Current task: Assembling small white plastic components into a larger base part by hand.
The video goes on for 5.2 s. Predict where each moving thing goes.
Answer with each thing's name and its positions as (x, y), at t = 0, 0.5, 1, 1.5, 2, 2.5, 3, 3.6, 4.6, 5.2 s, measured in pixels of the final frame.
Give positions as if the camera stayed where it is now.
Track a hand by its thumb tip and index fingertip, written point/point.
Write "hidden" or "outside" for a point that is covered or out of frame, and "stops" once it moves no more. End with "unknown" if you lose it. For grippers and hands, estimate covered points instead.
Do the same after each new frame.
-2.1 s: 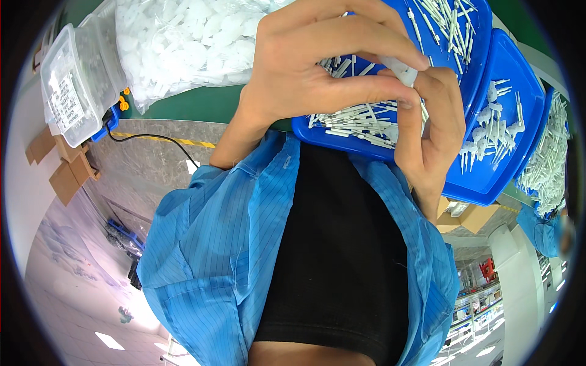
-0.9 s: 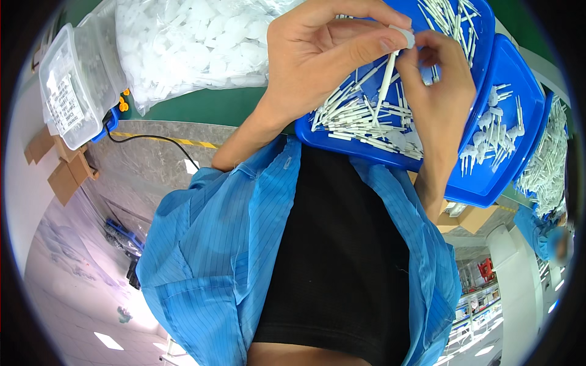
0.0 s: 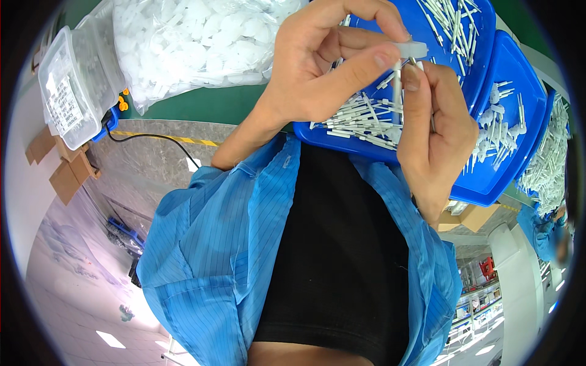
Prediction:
translucent white plastic base: (409, 49) (410, 57) (408, 80) (413, 65) (409, 46) (411, 35) (407, 45) (407, 60) (399, 89) (399, 76)
white pin with metal tip: (397, 89) (380, 102) (382, 100) (385, 99) (387, 98) (366, 72) (385, 91) (395, 106) hidden hidden
white pin with metal tip: (425, 87) (426, 76) (430, 115) (424, 109) (417, 102) (381, 72) (409, 92) (406, 112) hidden hidden
white pin with metal tip: hidden hidden hidden hidden hidden (431, 91) (429, 96) (426, 78) (428, 120) hidden
left hand: (384, 52)/(386, 23) (393, 75)/(393, 39) (406, 95)/(424, 65) (392, 97)/(401, 69) (380, 66)/(374, 25) (373, 32)/(381, 11) (383, 53)/(386, 26) (393, 77)/(387, 39) (399, 117)/(412, 63) (385, 99)/(388, 67)
right hand: (402, 75)/(404, 75) (402, 75)/(401, 72) (400, 83)/(406, 78) (415, 75)/(395, 84) (400, 87)/(397, 74) (414, 84)/(423, 67) (413, 82)/(411, 78) (411, 82)/(405, 77) (387, 98)/(400, 81) (403, 96)/(398, 70)

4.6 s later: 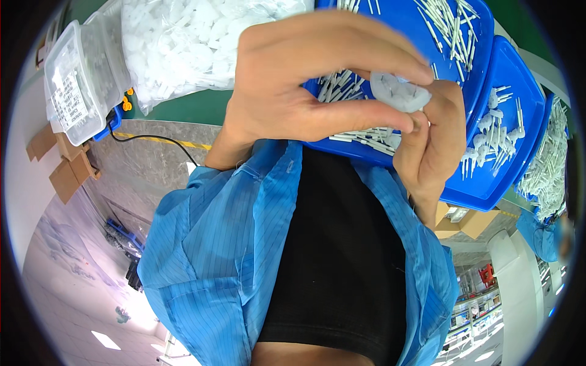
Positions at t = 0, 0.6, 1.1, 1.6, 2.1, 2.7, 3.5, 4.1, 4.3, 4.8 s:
translucent white plastic base: (400, 92) (399, 81) (401, 84) (405, 83) (403, 87) (400, 82) (402, 90) (407, 73) (504, 143) hidden
left hand: (400, 120)/(413, 67) (386, 103)/(389, 72) (384, 102)/(395, 89) (381, 108)/(392, 94) (374, 106)/(391, 99) (395, 92)/(410, 77) (382, 108)/(394, 85) (401, 106)/(412, 88) (408, 121)/(425, 102) (389, 141)/(399, 134)
right hand: (388, 101)/(401, 85) (404, 100)/(399, 75) (410, 76)/(387, 67) (410, 87)/(388, 67) (417, 83)/(386, 70) (408, 95)/(393, 70) (402, 101)/(383, 86) (438, 97)/(402, 76) (516, 163)/(499, 137) (435, 133)/(433, 123)

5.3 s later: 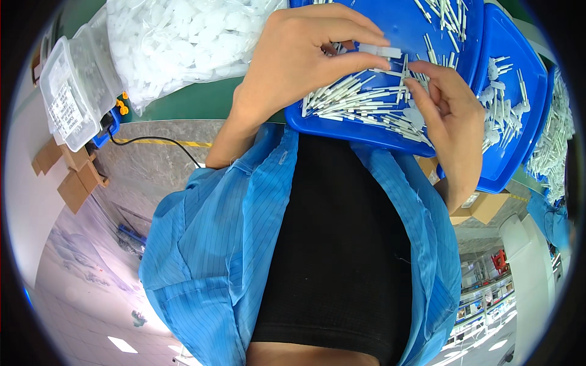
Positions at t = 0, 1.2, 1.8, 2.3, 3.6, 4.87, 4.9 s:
translucent white plastic base: (380, 51) (388, 20) (383, 19) (388, 29) (412, 53) (391, 46) (388, 46)
white pin with metal tip: (403, 78) (409, 50) (401, 48) (403, 46) (421, 68) hidden hidden
left hand: (379, 68)/(387, 44) (367, 37)/(367, 10) (362, 36)/(358, 10) (369, 48)/(364, 20) (376, 59)/(382, 43) (396, 86)/(403, 44) (395, 91)/(398, 58)
right hand: (412, 86)/(414, 72) (399, 57)/(395, 51) (386, 60)/(390, 51) (391, 59)/(387, 49) (388, 71)/(400, 63) (381, 79)/(389, 52) (382, 83)/(389, 53)

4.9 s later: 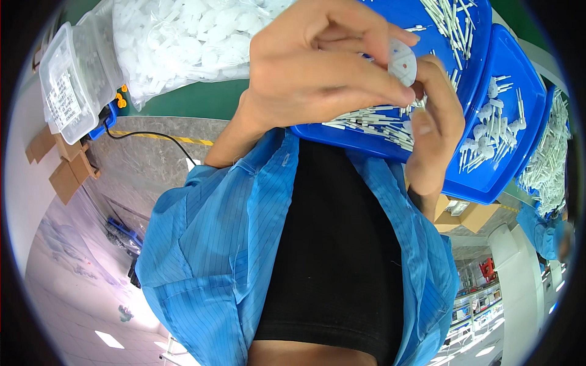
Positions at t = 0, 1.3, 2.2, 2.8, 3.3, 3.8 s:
translucent white plastic base: (401, 62) (383, 16) (391, 21) (391, 23) (389, 42) (393, 48)
white pin with metal tip: hidden (374, 66) (378, 69) (383, 75) (388, 92) (369, 95)
white pin with metal tip: hidden hidden (441, 87) (400, 62) (405, 60) (409, 65)
left hand: (402, 105)/(411, 76) (354, 12)/outside (362, 18)/(363, 2) (364, 24)/(359, 3) (381, 51)/(375, 21) (377, 62)/(372, 26)
right hand: (389, 96)/(399, 68) (372, 81)/(375, 70) (427, 81)/(447, 73) (398, 69)/(381, 59) (403, 68)/(377, 66) (387, 68)/(392, 60)

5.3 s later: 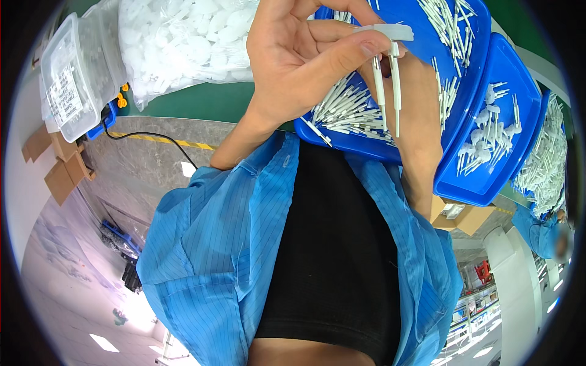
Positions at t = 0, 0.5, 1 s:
white pin with metal tip: (396, 88) (402, 84) (409, 62)
left hand: (368, 45)/outside (377, 47)/outside (383, 48)/(389, 24)
right hand: (359, 52)/(378, 62) (395, 69)/(402, 64) (404, 81)/(400, 84)

